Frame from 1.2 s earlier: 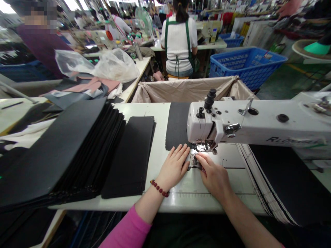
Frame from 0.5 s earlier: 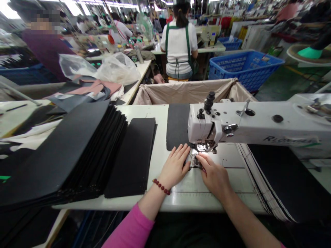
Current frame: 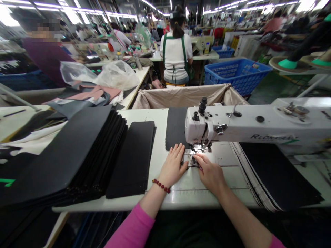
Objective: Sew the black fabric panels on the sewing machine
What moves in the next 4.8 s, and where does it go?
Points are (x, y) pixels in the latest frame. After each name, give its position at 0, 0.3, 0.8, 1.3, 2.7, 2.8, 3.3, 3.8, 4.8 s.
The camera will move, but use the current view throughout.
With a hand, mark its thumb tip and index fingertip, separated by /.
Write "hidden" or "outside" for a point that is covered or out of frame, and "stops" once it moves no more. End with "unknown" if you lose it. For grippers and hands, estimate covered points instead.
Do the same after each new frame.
black fabric panel: (177, 129) (176, 127) (175, 171) (156, 188) (175, 186) (175, 186) (175, 185) (200, 216) (59, 141)
thread snips: (196, 165) (196, 164) (198, 168) (206, 204) (224, 213) (224, 213) (226, 212) (278, 194) hidden
left hand: (187, 162)/(186, 147) (187, 161)/(184, 145) (179, 219)/(192, 202) (107, 220)/(126, 217) (217, 210)/(219, 212) (218, 211)/(220, 212) (196, 216)/(200, 201) (137, 193)/(137, 189) (49, 186)/(62, 169)
right hand: (203, 167)/(194, 156) (203, 167)/(194, 156) (203, 171)/(194, 162) (212, 208)/(200, 191) (226, 217)/(227, 221) (226, 216)/(227, 220) (224, 214)/(221, 198) (260, 192)/(257, 195) unknown

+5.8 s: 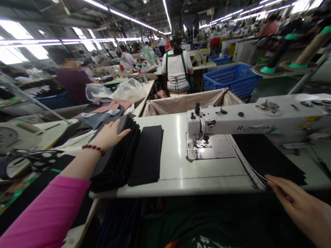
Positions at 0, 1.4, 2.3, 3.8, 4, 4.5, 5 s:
black fabric panel: (110, 143) (98, 148) stops
black fabric panel: (268, 157) (188, 184) (188, 182) (186, 160) (186, 155) (185, 145) (183, 138)
thread snips: (282, 192) (200, 158) stops
left hand: (133, 129)/(120, 121) (194, 160)/(196, 150) (195, 159)/(196, 149) (189, 158)/(195, 153) stops
right hand: (276, 193)/(269, 180) (202, 158)/(197, 149) stops

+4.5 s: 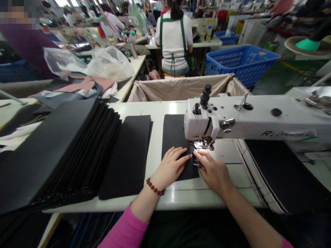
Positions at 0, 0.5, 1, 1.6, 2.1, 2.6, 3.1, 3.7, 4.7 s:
black fabric panel: (179, 144) (178, 136) (175, 126) (175, 124) (175, 123) (175, 123) (175, 123) (167, 221) (177, 191)
thread snips: (199, 165) (199, 166) (198, 165) (198, 164) (198, 164) (198, 165) (199, 163) (200, 181) (239, 223)
left hand: (183, 163)/(192, 156) (183, 163)/(192, 155) (186, 160)/(190, 149) (187, 156)/(190, 145) (187, 156)/(190, 145) (187, 156)/(191, 144) (187, 154)/(186, 140) outside (217, 213)/(219, 212)
right hand: (202, 165)/(195, 152) (203, 165)/(195, 152) (203, 165)/(195, 153) (203, 165)/(195, 153) (203, 166)/(195, 153) (202, 165)/(195, 153) (203, 165)/(195, 153) (204, 181)/(190, 170) (238, 227)/(235, 226)

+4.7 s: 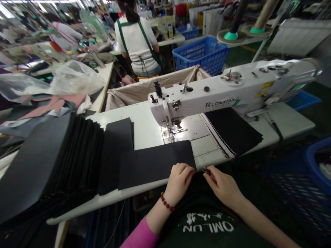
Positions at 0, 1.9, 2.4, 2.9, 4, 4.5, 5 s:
black fabric panel: (156, 164) (160, 173) (23, 147) (32, 166) stops
black fabric panel: (234, 130) (234, 130) (234, 130) (234, 130) (165, 187) (166, 182) (169, 173)
thread snips: (208, 173) (221, 150) (232, 153) (244, 155) (207, 132) (177, 145) (177, 145)
right hand: (206, 175)/(207, 176) (215, 153)/(211, 149) unknown

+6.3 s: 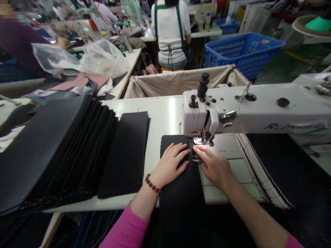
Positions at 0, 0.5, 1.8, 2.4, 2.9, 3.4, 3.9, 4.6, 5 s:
black fabric panel: (181, 183) (180, 170) (175, 133) (173, 122) (172, 118) (172, 120) (172, 120) (174, 180) (154, 191)
thread snips: (199, 161) (199, 161) (199, 162) (199, 161) (199, 161) (200, 161) (201, 161) (201, 163) (210, 202)
left hand: (186, 162)/(191, 151) (185, 160)/(191, 151) (182, 156)/(189, 149) (183, 155)/(189, 147) (184, 155)/(188, 142) (183, 154)/(188, 143) (183, 155)/(184, 140) (182, 224)/(196, 207) (95, 221)/(131, 206)
right hand: (202, 161)/(194, 148) (202, 161)/(194, 148) (203, 161)/(195, 149) (203, 162)/(195, 149) (203, 161)/(195, 149) (203, 161)/(195, 149) (204, 161)/(196, 150) (203, 166)/(195, 155) (215, 206)/(203, 191)

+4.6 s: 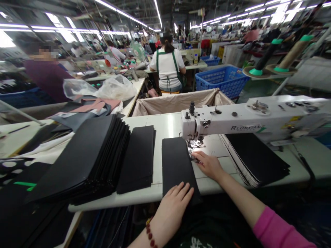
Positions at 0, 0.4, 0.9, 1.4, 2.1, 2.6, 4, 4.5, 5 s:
black fabric panel: (177, 169) (163, 172) (170, 174) (171, 174) (172, 173) (198, 206) (81, 150) stops
black fabric panel: (256, 156) (256, 156) (256, 156) (256, 156) (256, 156) (256, 156) (256, 156) (262, 160) (193, 193)
thread snips: (197, 161) (205, 188) (230, 194) (214, 192) (212, 190) (261, 179) hidden (269, 200) (201, 232)
left hand: (185, 206)/(195, 191) (127, 194)/(150, 185) (207, 189)/(206, 186) (208, 190)/(207, 192) (174, 196)/(176, 177) (152, 181)/(151, 179) (80, 179)/(90, 167) (153, 184)/(158, 168) (190, 186)/(195, 172)
right hand: (198, 163)/(192, 155) (209, 190)/(199, 180) (225, 194)/(226, 195) (214, 194)/(217, 197) (211, 192)/(206, 179) (248, 178)/(245, 180) unknown

